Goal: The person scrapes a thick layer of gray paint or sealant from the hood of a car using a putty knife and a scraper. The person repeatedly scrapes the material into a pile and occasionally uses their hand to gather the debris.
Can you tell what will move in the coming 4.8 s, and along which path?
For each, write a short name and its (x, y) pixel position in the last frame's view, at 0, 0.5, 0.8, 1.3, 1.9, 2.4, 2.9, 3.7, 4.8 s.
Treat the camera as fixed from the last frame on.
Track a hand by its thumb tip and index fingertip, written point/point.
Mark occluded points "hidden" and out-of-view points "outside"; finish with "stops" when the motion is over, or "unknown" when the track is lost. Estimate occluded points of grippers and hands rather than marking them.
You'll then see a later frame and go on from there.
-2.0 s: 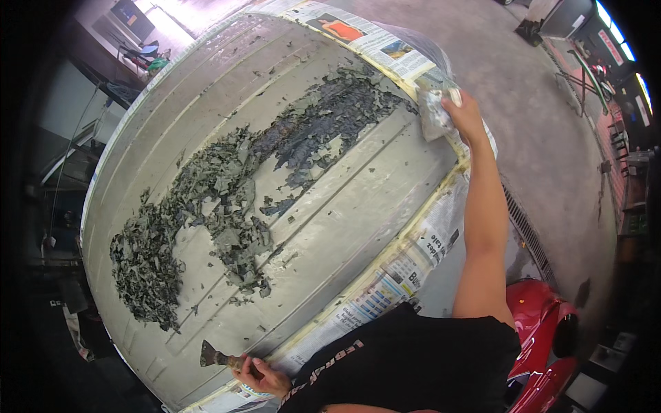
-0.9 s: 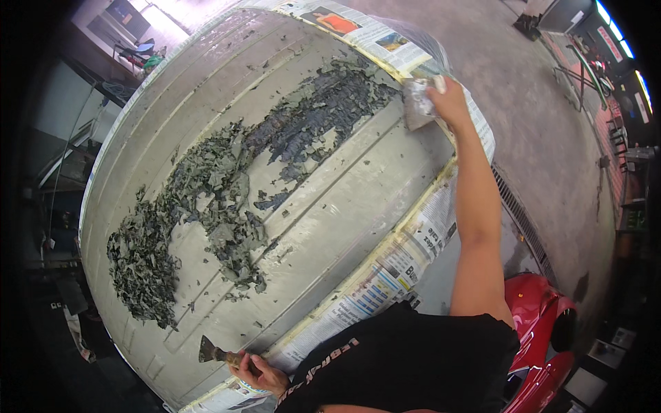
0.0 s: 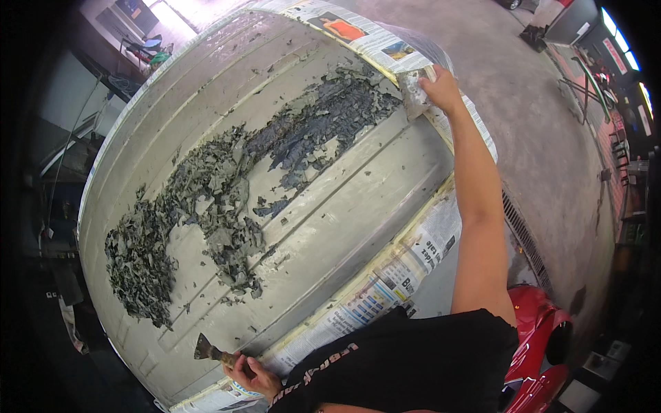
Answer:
wide metal scraper with white grip: (414, 92) (422, 92) (418, 98) (409, 99) (418, 120) (427, 118) (434, 122) (430, 107) (430, 104)
right hand: (422, 80)/(426, 71) (429, 80)/(433, 73) (425, 84)/(427, 77) (415, 84)/(418, 77) (423, 108)/(422, 104) (429, 110)/(428, 104) (436, 114)/(437, 102) (429, 100)/(424, 88) (429, 99)/(427, 87)

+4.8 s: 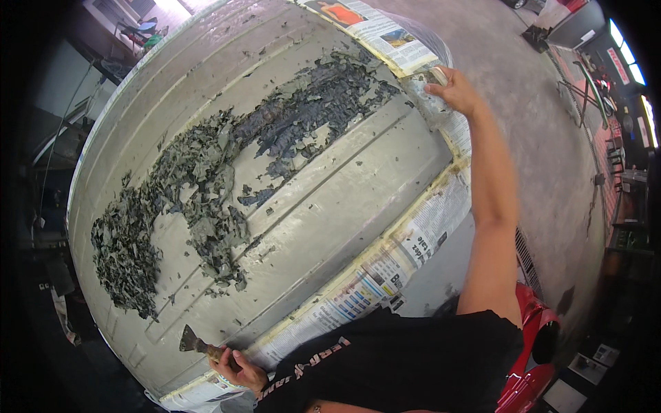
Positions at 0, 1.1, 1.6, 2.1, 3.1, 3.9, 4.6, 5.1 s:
wide metal scraper with white grip: (427, 96) (417, 94) (407, 93) (409, 87) (406, 65) (392, 70) (416, 82) (389, 66)
right hand: (427, 90)/(425, 78) (415, 86)/(412, 73) (405, 85)/(403, 72) (408, 79)/(406, 66) (404, 62)/(404, 55) (394, 60)/(398, 55) (413, 84)/(408, 70) (400, 61)/(386, 55)

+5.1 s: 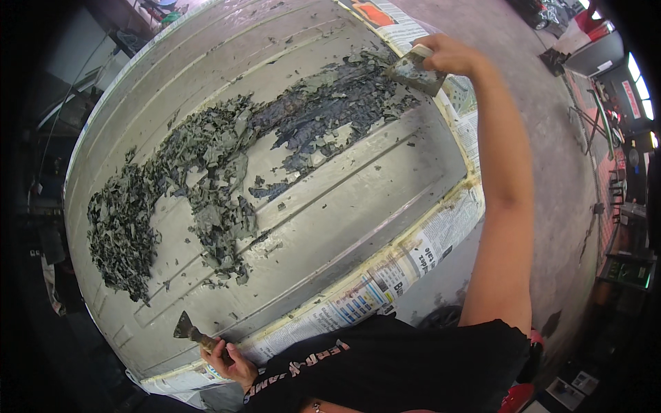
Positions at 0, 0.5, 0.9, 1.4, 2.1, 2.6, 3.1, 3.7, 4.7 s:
wide metal scraper with white grip: (416, 72) (404, 77) (377, 88) (358, 54) (403, 95) (319, 106) (389, 117) (402, 130) (277, 190)
pile of gray paint flakes: (207, 155) (207, 155) (207, 155) (207, 155) (207, 155) (199, 158) (191, 162) (191, 162) (191, 167)
right hand: (428, 69)/(415, 60) (406, 79)/(394, 64) (383, 94)/(369, 81) (360, 47)/(359, 35) (403, 87)/(406, 78) (324, 95)/(332, 86) (397, 108)/(402, 103) (408, 121)/(409, 119) (283, 184)/(296, 166)

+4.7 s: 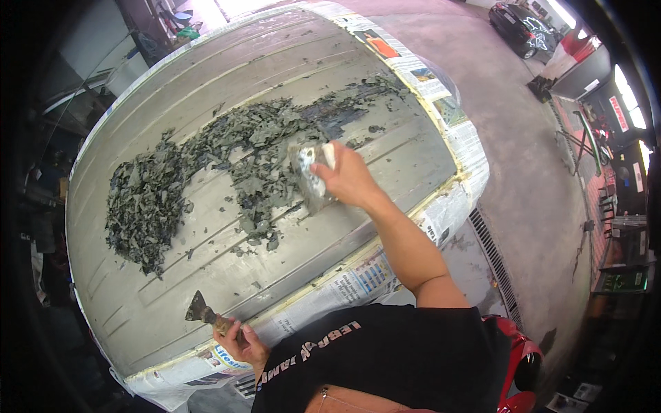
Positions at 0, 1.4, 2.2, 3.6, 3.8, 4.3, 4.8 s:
wide metal scraper with white grip: (311, 172) (368, 126) (313, 130) (372, 119) (360, 139) (349, 145) (328, 141)
pile of gray paint flakes: (232, 150) (211, 157) (203, 160) (176, 177) stops
right hand: (318, 166)/(327, 155) (383, 122)/(393, 111) (319, 120)/(332, 107) (374, 107)/(379, 104) (367, 131)/(371, 126) (350, 134)/(349, 135) (341, 131)/(339, 133)

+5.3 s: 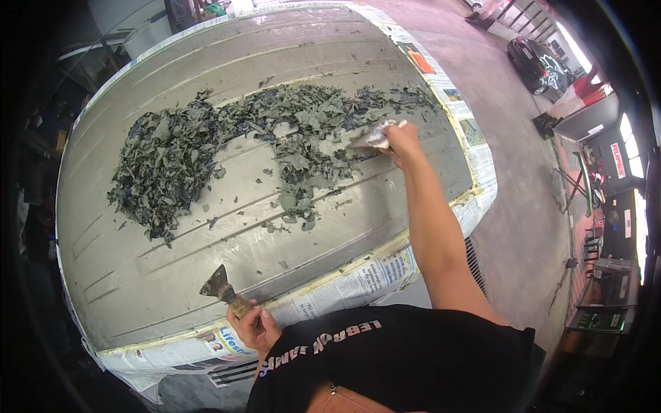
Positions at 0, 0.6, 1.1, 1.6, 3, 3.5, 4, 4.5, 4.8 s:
wide metal scraper with white grip: (374, 136) (378, 140) (360, 129) (316, 107) (278, 102) (314, 73) (365, 72) (321, 71) (281, 106)
narrow putty knife with wooden handle: (227, 294) (229, 295) (214, 250) (279, 107) (178, 314) (179, 313) (177, 319) stops
pile of gray paint flakes: (222, 136) (222, 136) (222, 136) (222, 136) (191, 156) (177, 165) stops
left hand: (264, 311)/(256, 307) (266, 311)/(259, 307) (235, 271)/(229, 272) (267, 120)/(259, 119) (194, 335)/(183, 330) (195, 334)/(183, 330) (193, 339)/(180, 335) stops
right hand: (385, 126)/(383, 125) (388, 126)/(384, 123) (369, 126)/(367, 128) (331, 116)/(328, 110) (282, 87)/(286, 74) (314, 63)/(317, 55) (365, 63)/(357, 55) (318, 62)/(308, 58) (281, 85)/(272, 79)

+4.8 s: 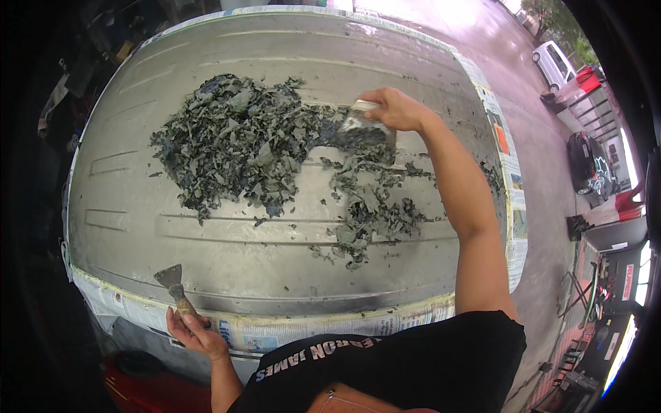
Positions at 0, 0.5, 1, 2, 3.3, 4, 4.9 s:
wide metal scraper with white grip: (367, 131) (388, 102) (354, 98) (398, 110) (406, 163) (420, 135) (423, 182)
right hand: (375, 111)/(367, 99) (391, 90)/(385, 80) (354, 86)/(347, 78) (403, 98)/(395, 85) (412, 156)/(415, 147) (426, 128)/(432, 118) (433, 183)/(433, 179)

